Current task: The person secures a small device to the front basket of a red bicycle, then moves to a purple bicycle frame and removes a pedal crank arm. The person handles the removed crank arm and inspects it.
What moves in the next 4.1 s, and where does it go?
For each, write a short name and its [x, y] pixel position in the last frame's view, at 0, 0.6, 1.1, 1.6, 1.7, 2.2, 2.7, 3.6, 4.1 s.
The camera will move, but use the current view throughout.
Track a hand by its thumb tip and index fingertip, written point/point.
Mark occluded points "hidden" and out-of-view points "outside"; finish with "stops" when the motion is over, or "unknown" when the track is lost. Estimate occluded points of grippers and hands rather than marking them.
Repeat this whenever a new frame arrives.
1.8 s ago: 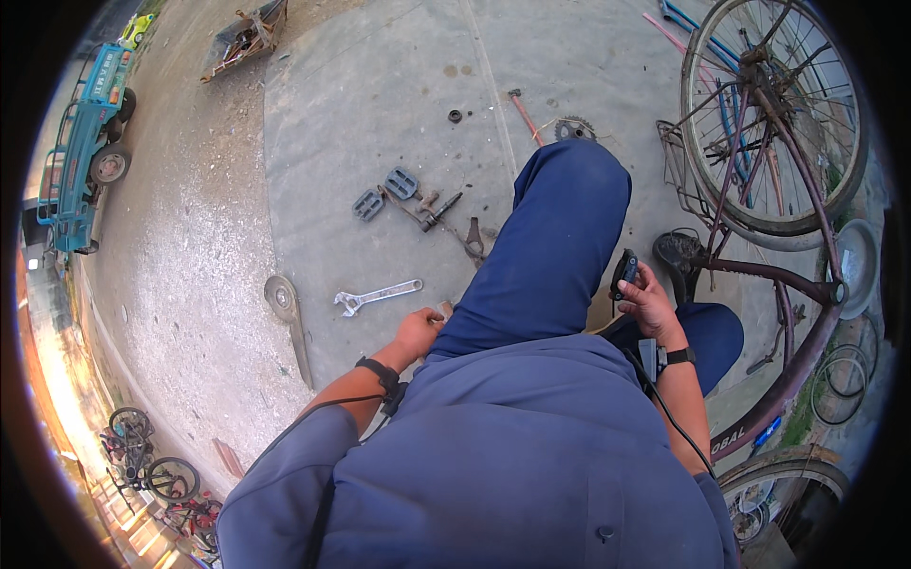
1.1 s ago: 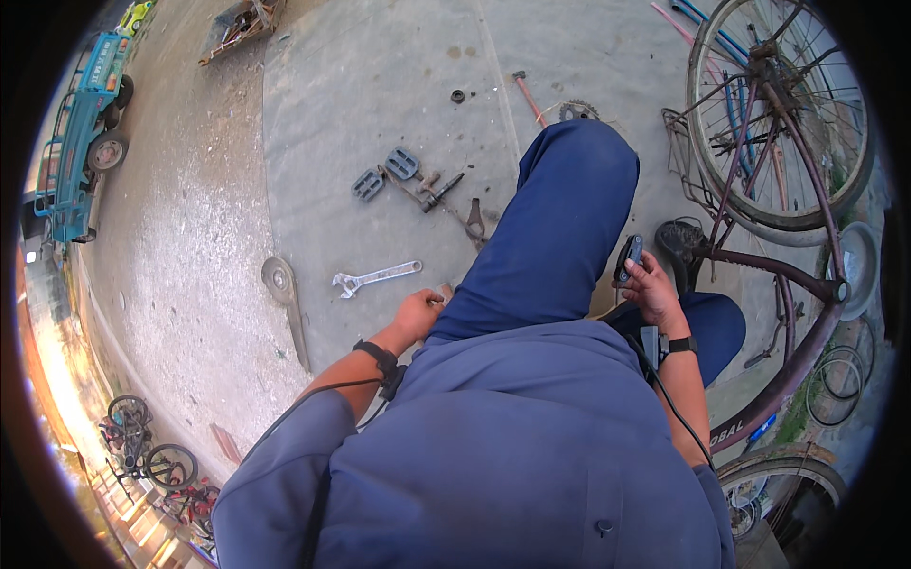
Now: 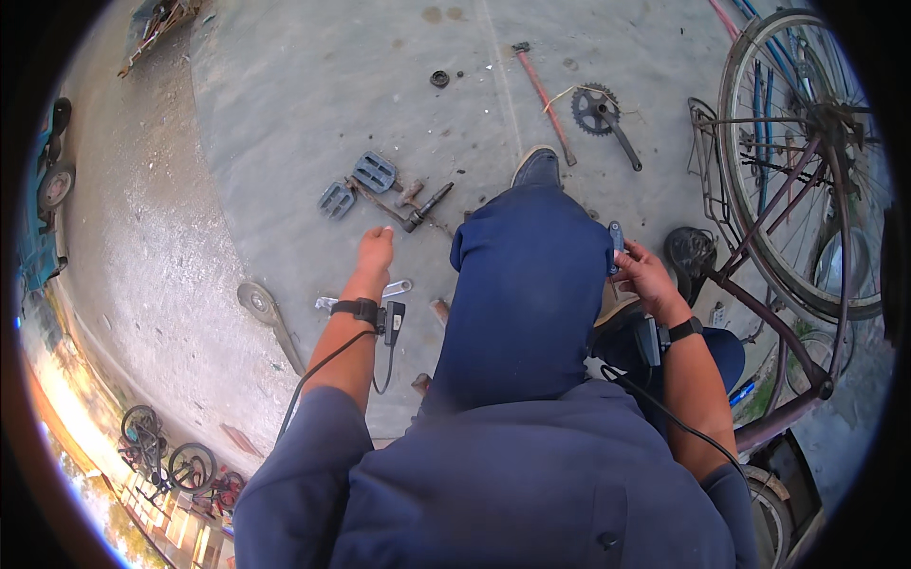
crank arm with pedal and spindle: [389, 212] [387, 214] [385, 213] [372, 180] [376, 155] [634, 19] [810, 228] [808, 266] [781, 304]
small black handheld device: [615, 246] [609, 210] [610, 206] [616, 219] [617, 222] [612, 207] [612, 207] [612, 207] hidden
left hand: [388, 227]/[384, 229] [388, 215]/[392, 217] [388, 212]/[389, 216] [368, 175]/[373, 181] [371, 148]/[375, 153] [611, 5]/[602, 13] [796, 201]/[785, 199] [809, 250]/[799, 248] [774, 276]/[769, 276]
right hand: [613, 255]/[614, 245] [610, 210]/[607, 212] [612, 205]/[608, 208] [617, 219]/[610, 220] [615, 222]/[609, 224] [616, 236]/[626, 215] [760, 301]/[768, 259] [751, 401]/[760, 381] [732, 389]/[730, 371]

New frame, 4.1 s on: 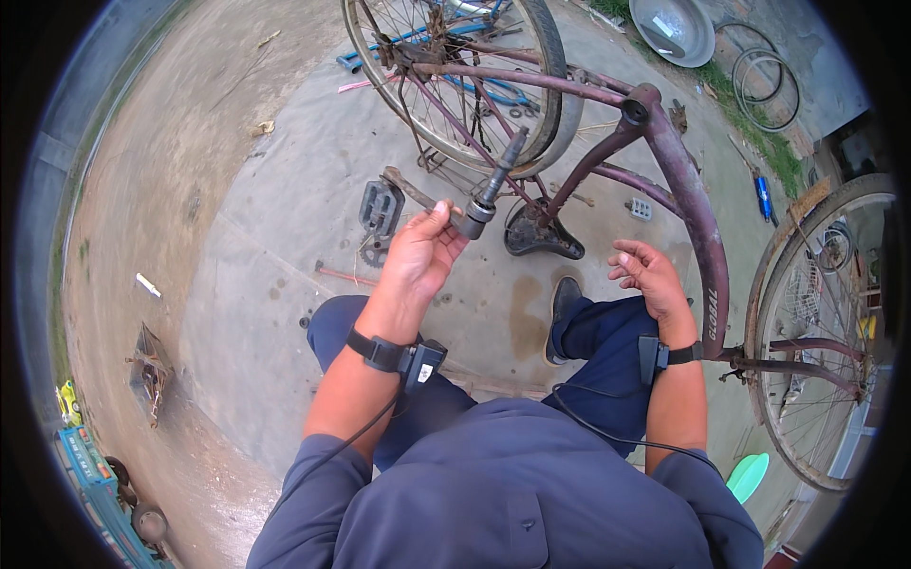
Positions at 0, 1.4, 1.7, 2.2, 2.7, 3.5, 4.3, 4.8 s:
crank arm with pedal and spindle: [443, 212] [457, 219] [456, 219] [455, 219] [454, 219] [407, 229] [284, 530] outside
left hand: [441, 203]/[452, 203] [459, 213]/[467, 214] [460, 212]/[468, 214] [460, 212]/[467, 213] [458, 212]/[466, 214] [408, 224]/[419, 221] [279, 529]/[279, 518] outside/[325, 564]

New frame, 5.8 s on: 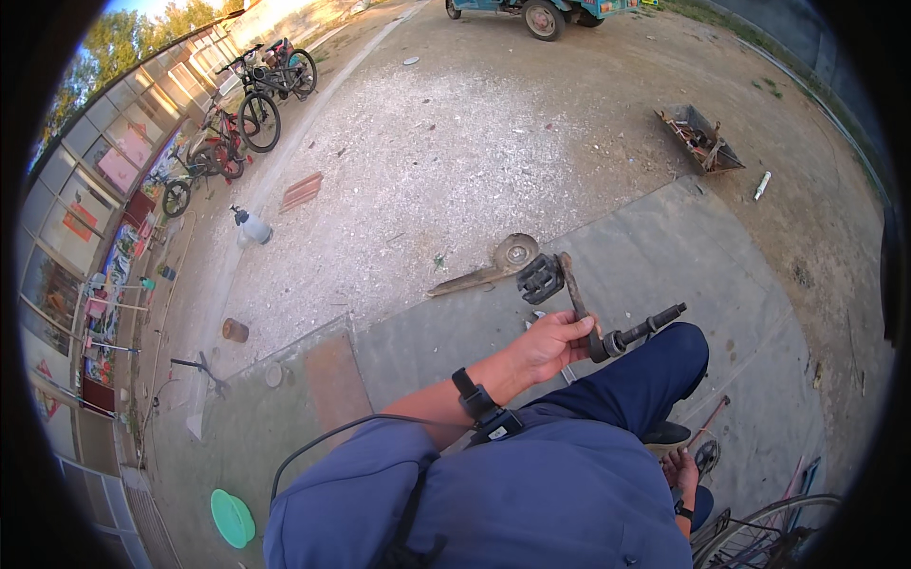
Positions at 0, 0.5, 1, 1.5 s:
crank arm with pedal and spindle: [582, 316] [582, 319] [688, 337] [748, 514]
right hand: [687, 448]/[679, 447] [685, 450]/[677, 448] [687, 468]/[679, 465] [676, 565]/[681, 555]

